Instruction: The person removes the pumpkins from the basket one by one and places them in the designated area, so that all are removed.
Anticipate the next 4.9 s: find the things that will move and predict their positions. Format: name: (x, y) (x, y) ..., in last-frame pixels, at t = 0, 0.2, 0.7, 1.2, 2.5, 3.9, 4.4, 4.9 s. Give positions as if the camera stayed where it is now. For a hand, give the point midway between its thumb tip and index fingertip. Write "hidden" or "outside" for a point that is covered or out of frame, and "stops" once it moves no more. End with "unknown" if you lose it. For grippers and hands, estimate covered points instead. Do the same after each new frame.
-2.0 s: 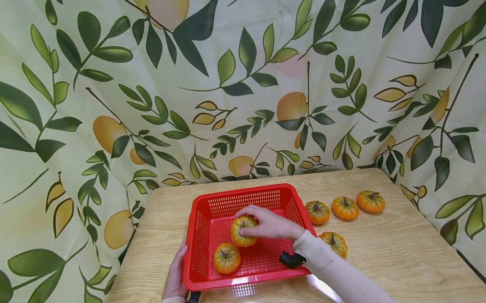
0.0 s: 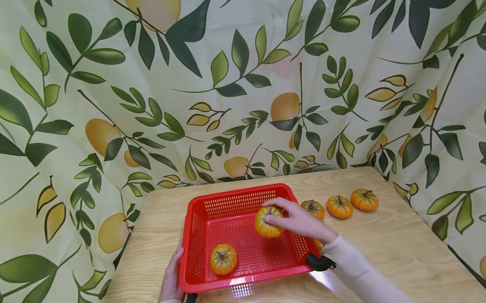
small orange pumpkin: (270, 222) (272, 222) (282, 218) (294, 214) (326, 211) (358, 216) (360, 220) (360, 225)
right hand: (266, 215) (268, 214) (278, 209) (292, 205) (329, 200) (362, 204) (364, 209) (364, 215)

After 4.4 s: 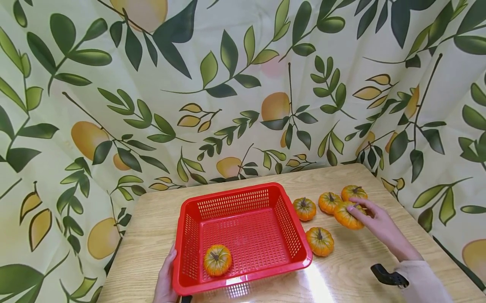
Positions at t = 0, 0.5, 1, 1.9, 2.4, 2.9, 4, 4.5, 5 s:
small orange pumpkin: (349, 215) (350, 220) (349, 226) (347, 233) (347, 233) stops
right hand: (354, 205) (354, 211) (354, 216) (353, 222) (354, 222) (359, 206) (297, 170) (258, 173) (231, 182)

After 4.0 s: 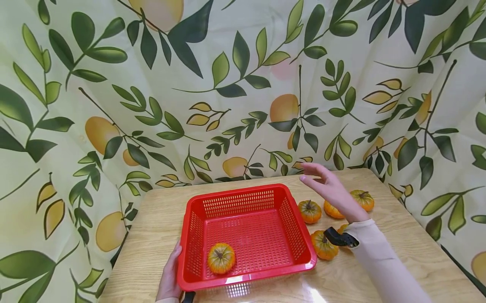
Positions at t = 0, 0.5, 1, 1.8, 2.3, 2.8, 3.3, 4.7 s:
small orange pumpkin: (221, 258) (221, 258) (221, 258) (221, 258) (221, 258) (221, 258) (220, 258) (228, 237)
right hand: (304, 172) (265, 173) (238, 181) (211, 214) (209, 231) (211, 245) (215, 259) (220, 237)

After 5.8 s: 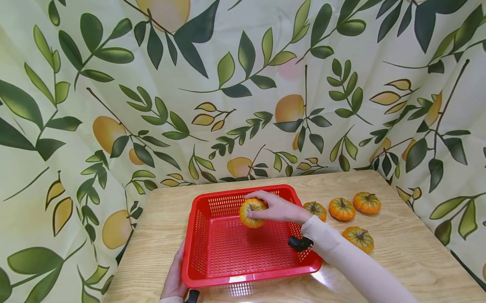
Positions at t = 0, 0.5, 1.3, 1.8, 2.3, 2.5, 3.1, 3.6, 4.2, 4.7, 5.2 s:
small orange pumpkin: (254, 213) (271, 204) (301, 196) (321, 194) (341, 194) (349, 194) (371, 196) (384, 200) (393, 208) (392, 216) (389, 225)
right hand: (249, 208) (268, 198) (299, 188) (321, 185) (342, 184) (352, 184) (375, 185) (389, 188) (401, 198) (400, 207) (398, 214)

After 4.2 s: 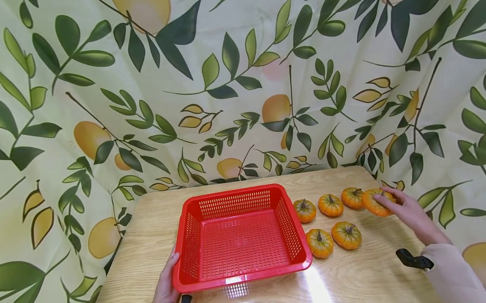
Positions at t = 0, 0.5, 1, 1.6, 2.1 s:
small orange pumpkin: (378, 202) (377, 210) (375, 218) (375, 223) (375, 225)
right hand: (385, 192) (384, 201) (383, 207) (385, 212) (384, 214)

